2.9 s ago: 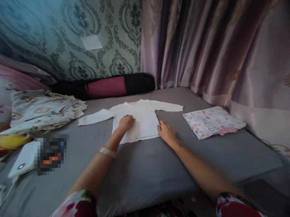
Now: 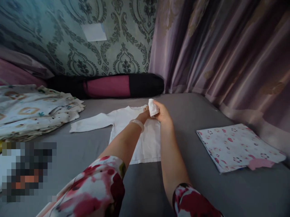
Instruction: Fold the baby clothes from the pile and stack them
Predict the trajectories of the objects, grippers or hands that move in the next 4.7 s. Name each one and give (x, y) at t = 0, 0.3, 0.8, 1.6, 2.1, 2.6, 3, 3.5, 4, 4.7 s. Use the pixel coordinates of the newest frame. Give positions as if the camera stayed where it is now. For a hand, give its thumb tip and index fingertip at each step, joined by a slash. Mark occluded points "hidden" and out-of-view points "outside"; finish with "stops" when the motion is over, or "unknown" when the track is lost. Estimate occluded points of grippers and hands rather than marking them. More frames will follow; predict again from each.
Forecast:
left hand: (156, 118)/(155, 109) (154, 118)/(155, 112) (134, 113)/(134, 112) (132, 111)/(128, 108) (129, 115)/(131, 113) (128, 118)/(130, 113) (128, 118)/(130, 113) stops

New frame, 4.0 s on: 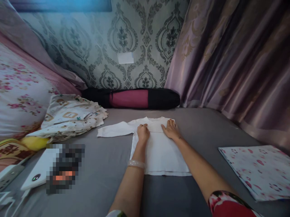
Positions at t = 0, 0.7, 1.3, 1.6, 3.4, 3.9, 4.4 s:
left hand: (146, 129)/(147, 125) (145, 129)/(147, 126) (146, 128)/(147, 125) (146, 128)/(147, 125) (111, 128)/(111, 127) unknown
right hand: (163, 125)/(169, 120) (166, 124)/(169, 120) (165, 123)/(168, 119) (164, 124)/(167, 119) (134, 127)/(134, 123) (133, 128)/(135, 121) (131, 131)/(133, 121)

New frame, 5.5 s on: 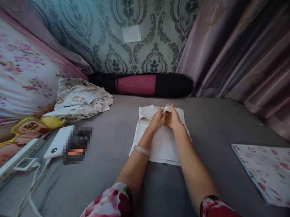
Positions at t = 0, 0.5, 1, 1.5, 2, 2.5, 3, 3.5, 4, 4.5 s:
left hand: (165, 113)/(166, 113) (152, 120)/(146, 111) (138, 121)/(142, 115) (140, 122)/(142, 122) (152, 113)/(153, 109) (154, 115)/(155, 112) (152, 113)/(146, 111) (152, 114)/(146, 110) (152, 115)/(147, 111) (138, 122)/(135, 121)
right hand: (171, 105)/(164, 110) (166, 108)/(164, 108) (169, 114)/(168, 111) (170, 115)/(170, 114) (163, 113)/(162, 108) (156, 117)/(154, 112) (159, 116)/(161, 111) (163, 116)/(167, 111) (163, 120)/(166, 114) (187, 126)/(185, 127)

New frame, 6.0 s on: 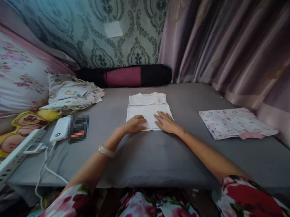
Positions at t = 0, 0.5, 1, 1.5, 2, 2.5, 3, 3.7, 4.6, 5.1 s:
white long-sleeved baby shirt: (149, 112) (149, 112) (148, 111) (149, 109) (149, 110) (147, 113) (148, 112) (150, 107) stops
left hand: (145, 128)/(147, 123) (147, 129)/(147, 130) (147, 125)/(146, 125) (135, 125)/(139, 124) (127, 126)/(133, 123) (123, 128)/(130, 126) (125, 118)/(128, 118) (129, 100)/(130, 101) (131, 97)/(131, 99) (131, 99)/(130, 100)
right hand: (156, 122)/(154, 115) (155, 130)/(150, 126) (158, 126)/(153, 123) (162, 120)/(159, 122) (174, 124)/(163, 121) (177, 127)/(163, 124) (172, 120)/(168, 121) unknown

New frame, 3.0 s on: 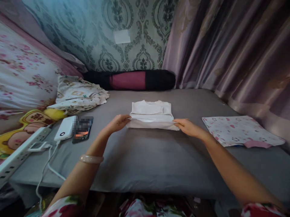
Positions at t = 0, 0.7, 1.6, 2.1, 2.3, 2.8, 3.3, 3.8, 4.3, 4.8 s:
white long-sleeved baby shirt: (152, 116) (153, 111) stops
left hand: (130, 120)/(132, 121) (133, 103)/(134, 104) (135, 101)/(135, 102) (135, 102)/(134, 103) (134, 102)/(134, 104) (134, 109)/(132, 110) (134, 109)/(132, 108) (151, 106)/(151, 103) (150, 107)/(148, 104) (148, 106)/(143, 103)

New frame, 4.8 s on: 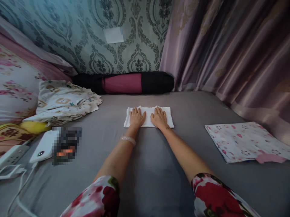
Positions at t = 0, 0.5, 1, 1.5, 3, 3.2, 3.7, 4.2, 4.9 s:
left hand: (145, 112)/(139, 109) (139, 113)/(135, 110) (139, 114)/(136, 111) (145, 119)/(142, 114) (142, 113)/(139, 110) (142, 114)/(139, 111) (145, 114)/(142, 110) (147, 116)/(145, 111) (142, 119)/(140, 114)
right hand: (153, 114)/(155, 108) (158, 114)/(160, 109) (161, 114)/(164, 109) (149, 118)/(150, 112) (154, 113)/(157, 109) (153, 114)/(156, 110) (151, 114)/(153, 110) (150, 115)/(151, 110) (145, 115)/(146, 110)

